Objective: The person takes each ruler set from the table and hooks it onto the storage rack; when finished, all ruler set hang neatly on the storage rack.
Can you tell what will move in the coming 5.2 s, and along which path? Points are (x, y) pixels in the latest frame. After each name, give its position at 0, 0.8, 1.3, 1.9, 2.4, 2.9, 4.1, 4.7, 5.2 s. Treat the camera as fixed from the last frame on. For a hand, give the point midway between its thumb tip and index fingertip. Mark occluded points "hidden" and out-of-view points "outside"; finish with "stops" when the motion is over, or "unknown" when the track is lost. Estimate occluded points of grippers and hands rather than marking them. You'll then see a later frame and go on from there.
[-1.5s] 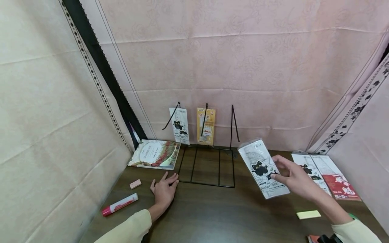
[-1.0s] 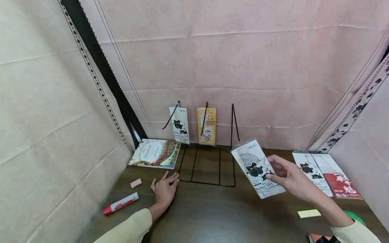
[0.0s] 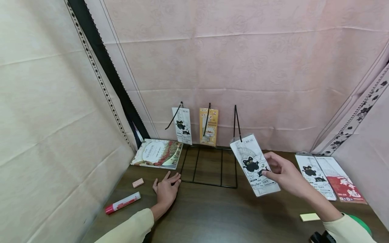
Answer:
white ruler set with black cat print: (255, 165) (244, 154) (240, 148) (236, 139) (235, 135) (234, 133) stops
right hand: (259, 167) (247, 157) (244, 150) (240, 141) (239, 138) (237, 137) (256, 139) (284, 141) (309, 146)

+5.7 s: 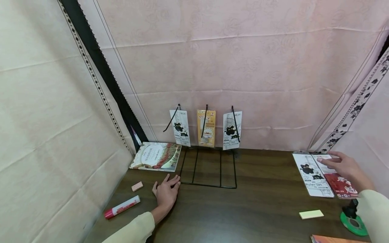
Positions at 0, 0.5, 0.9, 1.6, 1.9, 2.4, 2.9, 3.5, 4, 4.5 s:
white ruler set with black cat print: (312, 174) (312, 174) (312, 174) (312, 175) (312, 174) (312, 173) (312, 172) (300, 165) (286, 162) (264, 160)
right hand: (324, 156) (317, 164) (312, 167) (312, 169) (313, 169) (314, 167) (313, 164) (299, 156) (286, 151) (263, 151)

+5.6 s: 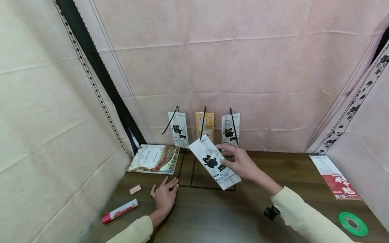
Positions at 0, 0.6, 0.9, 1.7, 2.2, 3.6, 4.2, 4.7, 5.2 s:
white ruler set with black cat print: (215, 163) (194, 160) (186, 158) (184, 156) (184, 151) (180, 138) (177, 137) (177, 136) (175, 134)
right hand: (216, 154) (197, 153) (189, 152) (186, 149) (186, 143) (183, 135) (180, 137) (184, 138) (204, 148)

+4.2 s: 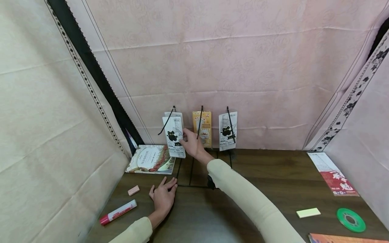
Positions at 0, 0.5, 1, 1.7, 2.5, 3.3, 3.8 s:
right hand: (177, 136) (181, 138) (201, 148) (248, 163) (307, 161) unknown

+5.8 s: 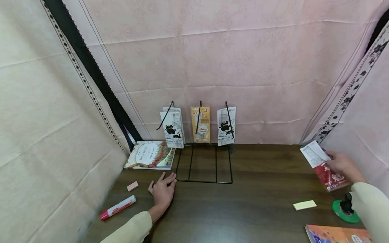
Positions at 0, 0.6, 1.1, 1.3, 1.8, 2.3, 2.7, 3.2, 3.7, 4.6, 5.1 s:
red and white ruler set: (323, 166) (314, 160) (298, 155) (292, 154) (278, 151) (264, 152) (254, 156) (238, 161) (224, 162) (222, 158) (221, 155)
right hand: (326, 158) (312, 153) (297, 148) (291, 148) (277, 144) (264, 146) (254, 150) (239, 157) (228, 159) (225, 156) (223, 151)

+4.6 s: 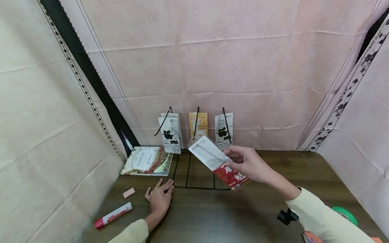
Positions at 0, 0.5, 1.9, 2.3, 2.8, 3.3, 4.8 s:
red and white ruler set: (219, 163) (218, 160) (211, 146) (208, 142) (205, 141) (201, 139) (198, 136)
right hand: (222, 161) (221, 156) (214, 143) (212, 140) (209, 140) (204, 140) (201, 139)

